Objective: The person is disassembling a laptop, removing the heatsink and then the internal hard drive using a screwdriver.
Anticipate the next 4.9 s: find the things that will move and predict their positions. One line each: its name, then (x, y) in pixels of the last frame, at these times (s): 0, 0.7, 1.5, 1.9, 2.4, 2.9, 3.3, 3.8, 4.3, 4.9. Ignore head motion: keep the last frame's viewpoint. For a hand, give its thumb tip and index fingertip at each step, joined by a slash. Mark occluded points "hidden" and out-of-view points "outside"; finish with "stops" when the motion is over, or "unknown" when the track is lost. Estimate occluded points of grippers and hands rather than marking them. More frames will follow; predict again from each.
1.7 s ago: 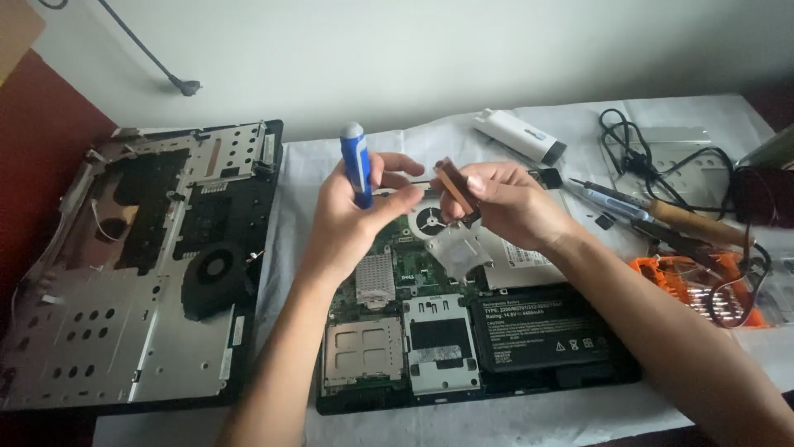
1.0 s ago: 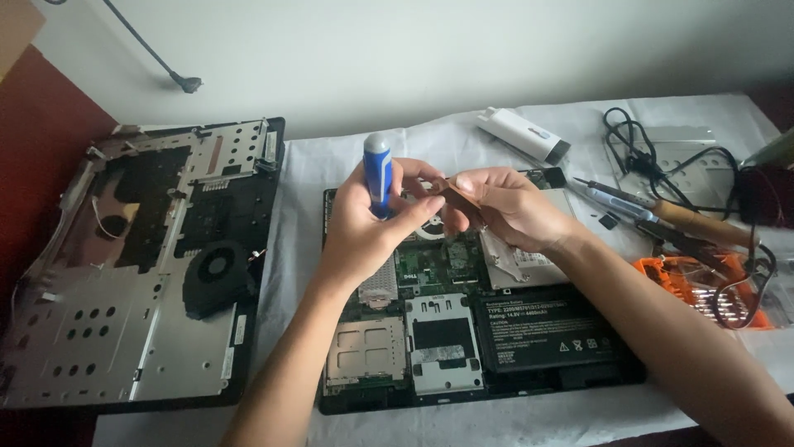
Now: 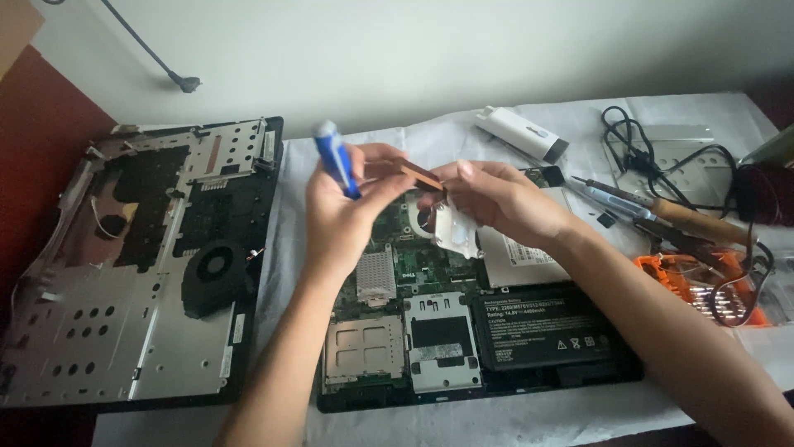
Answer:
blue-handled screwdriver: (344, 178) (357, 195) (374, 206) (383, 222) (383, 214) (347, 154) (363, 160) (366, 164) (368, 184) (380, 184)
copper heatsink with metal plate: (444, 209) (433, 190) (214, 193) (219, 201) (234, 206) stops
left hand: (415, 183)/(373, 180) (335, 153)/(359, 180) (337, 174)/(352, 170) (331, 167)/(351, 168) (332, 153)/(359, 165) (356, 151)/(376, 165) (374, 162)/(386, 176) (381, 165)/(390, 180) (383, 171)/(388, 122) (409, 179)/(390, 142)
right hand: (457, 164)/(421, 182) (449, 189)/(439, 199) (239, 189)/(239, 183) (240, 195)/(237, 184) (266, 173)/(250, 159) (395, 227)/(384, 222) (387, 236)/(374, 238) (388, 237)/(379, 237) (382, 238)/(377, 242) (383, 242)/(377, 242)

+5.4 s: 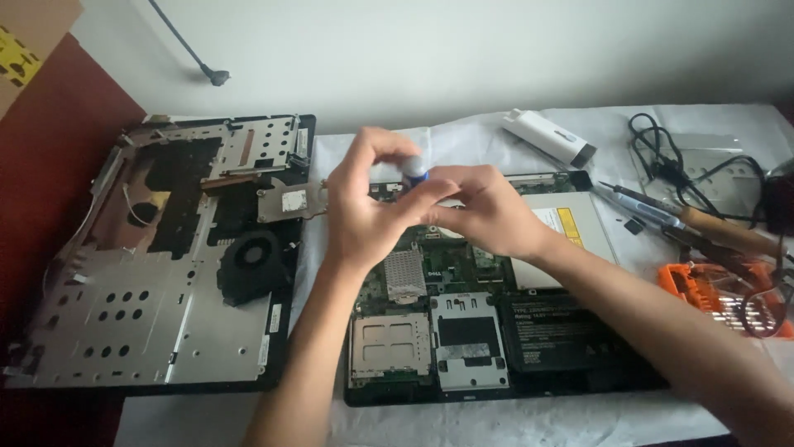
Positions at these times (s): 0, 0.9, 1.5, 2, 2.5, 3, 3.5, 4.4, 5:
left hand: (456, 193)/(414, 152) (447, 207)/(429, 153) (438, 195)/(442, 166) (437, 189)/(445, 187) (440, 205)/(453, 170) (441, 206)/(439, 188) (438, 197)/(435, 176) (437, 189)/(431, 167) (456, 184)/(446, 175)
right hand: (411, 219)/(409, 208) (412, 220)/(402, 200) (416, 222)/(405, 207) (411, 224)/(403, 219) (415, 228)/(405, 226) (417, 236)/(406, 236) (417, 243)/(408, 237) (416, 238)/(408, 232) (527, 239)/(509, 220)

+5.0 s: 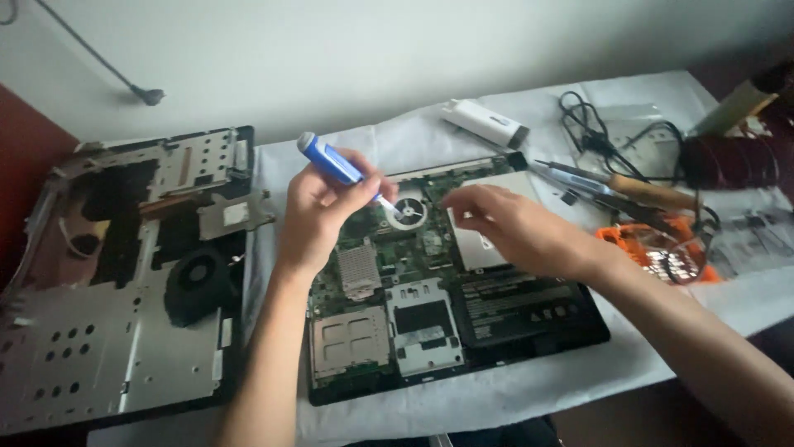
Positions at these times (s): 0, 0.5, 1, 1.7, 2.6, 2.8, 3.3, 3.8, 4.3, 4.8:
blue-handled screwdriver: (344, 171) (388, 233) (320, 272) (329, 275) (386, 191) (370, 169) (332, 223) (356, 245) (352, 243) (344, 233)
small silver pin-fin heatsink: (359, 269) (359, 269) (359, 269) (365, 270) (424, 208) (434, 202) (436, 214) stops
left hand: (383, 178)/(376, 170) (383, 242)/(387, 226) (323, 278)/(321, 264) (327, 281)/(320, 263) (405, 195)/(408, 173) (393, 173)/(396, 162) (371, 197)/(389, 205) (404, 216)/(407, 242) (397, 210)/(405, 238) (387, 201)/(395, 233)
right hand: (465, 221)/(447, 206) (629, 233)/(618, 218) (630, 240)/(622, 215) (362, 298)/(355, 252) (434, 217)/(422, 175) (442, 203)/(433, 201) (442, 211)/(416, 205) (439, 211)/(414, 201) stops

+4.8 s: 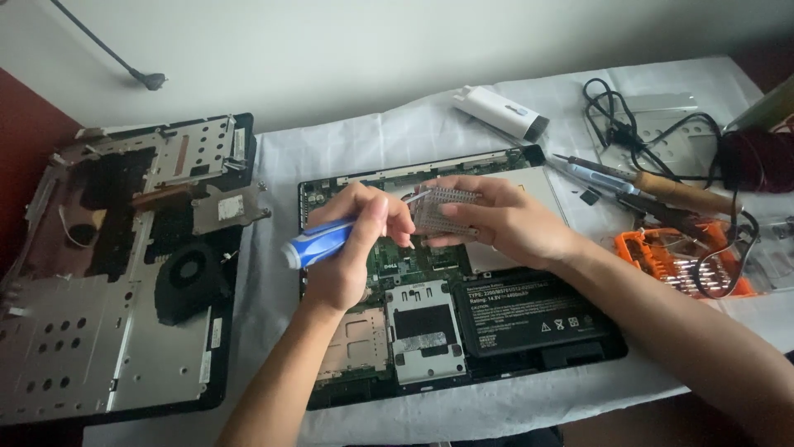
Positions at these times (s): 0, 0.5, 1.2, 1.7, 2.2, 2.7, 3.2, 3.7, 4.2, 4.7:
blue-handled screwdriver: (337, 235) (350, 245) (335, 217) (333, 212) (348, 197) (322, 198) (317, 201) (267, 193) (264, 195) (287, 199)
small silver pin-fin heatsink: (443, 211) (445, 205) (450, 180) (453, 177) (457, 170) (438, 191) (421, 198) (361, 164) (360, 164) (364, 203)
left hand: (385, 201)/(394, 235) (395, 214)/(405, 242) (367, 181)/(389, 196) (370, 178)/(403, 201) (350, 167)/(395, 188) (364, 167)/(388, 184) (387, 190)/(364, 185) (320, 152)/(301, 162) (316, 152)/(301, 162) (336, 162)/(315, 170)
right hand: (445, 208)/(420, 191) (439, 216)/(422, 184) (482, 169)/(438, 148) (466, 190)/(449, 145) (462, 203)/(464, 151) (434, 239)/(442, 161) (440, 217)/(441, 176) (369, 243)/(361, 234) (364, 233)/(360, 234) (460, 244)/(447, 241)

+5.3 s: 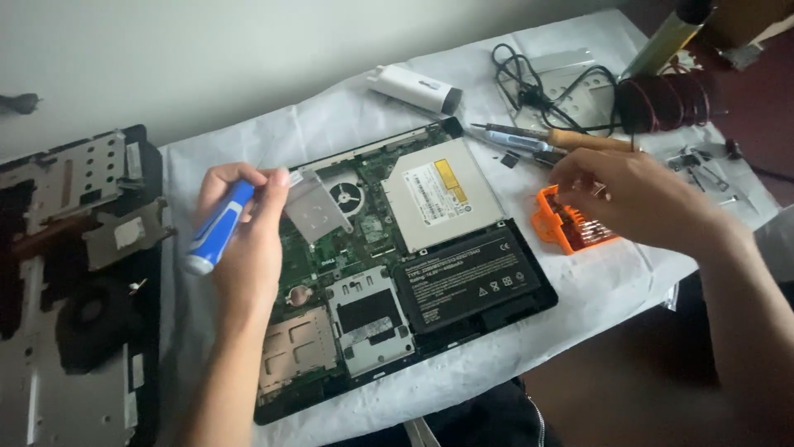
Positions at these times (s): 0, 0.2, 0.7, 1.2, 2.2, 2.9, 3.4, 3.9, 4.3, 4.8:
blue-handled screwdriver: (228, 214) (228, 218) (241, 214) (274, 230) (329, 169) (331, 168) (332, 174) (291, 261) (332, 184) (331, 185)
small silver pin-fin heatsink: (315, 207) (318, 206) (317, 175) (359, 145) (345, 165) (341, 166) (340, 162) (328, 173) (340, 168) (340, 174)
left hand: (281, 172)/(266, 180) (284, 176)/(265, 182) (294, 179)/(276, 178) (275, 178)/(272, 131) (317, 190)/(330, 164) (318, 192)/(325, 159) (318, 201)/(328, 165) (320, 215)/(354, 216) (328, 203)/(329, 205) (315, 196)/(327, 196)
right hand: (564, 195)/(553, 187) (508, 186)/(494, 166) (312, 215)/(305, 149) (374, 119)/(320, 128) (350, 137)/(334, 150) (343, 138)/(327, 159) (344, 145)/(340, 155) (334, 167)/(334, 178) (340, 159)/(340, 170) (338, 162)/(338, 172)

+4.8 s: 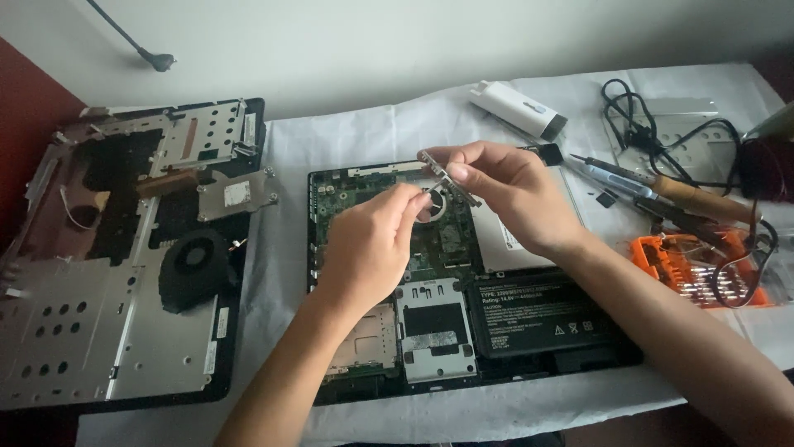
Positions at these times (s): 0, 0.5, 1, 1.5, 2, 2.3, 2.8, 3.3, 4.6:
blue-handled screwdriver: (433, 189) (429, 186) (322, 269) (323, 260) (325, 256) (325, 256) (324, 261) (323, 258) (316, 256)
small silver pin-fin heatsink: (449, 180) (443, 180) (443, 180) (438, 182) (437, 183) (438, 182) (437, 186) (436, 188) (442, 210)
left hand: (416, 196)/(425, 198) (425, 204)/(427, 207) (423, 200)/(425, 201) (428, 202)/(423, 192) (427, 199)/(431, 191) (430, 203)/(433, 195) (423, 203)/(427, 196) (426, 204)/(424, 198) (448, 204)/(429, 174)
right hand: (451, 168)/(447, 178) (447, 172)/(443, 180) (446, 173)/(442, 181) (442, 179)/(441, 187) (439, 180)/(437, 189) (442, 177)/(440, 187) (443, 174)/(439, 185) (437, 170)/(431, 184) (446, 183)/(415, 204)

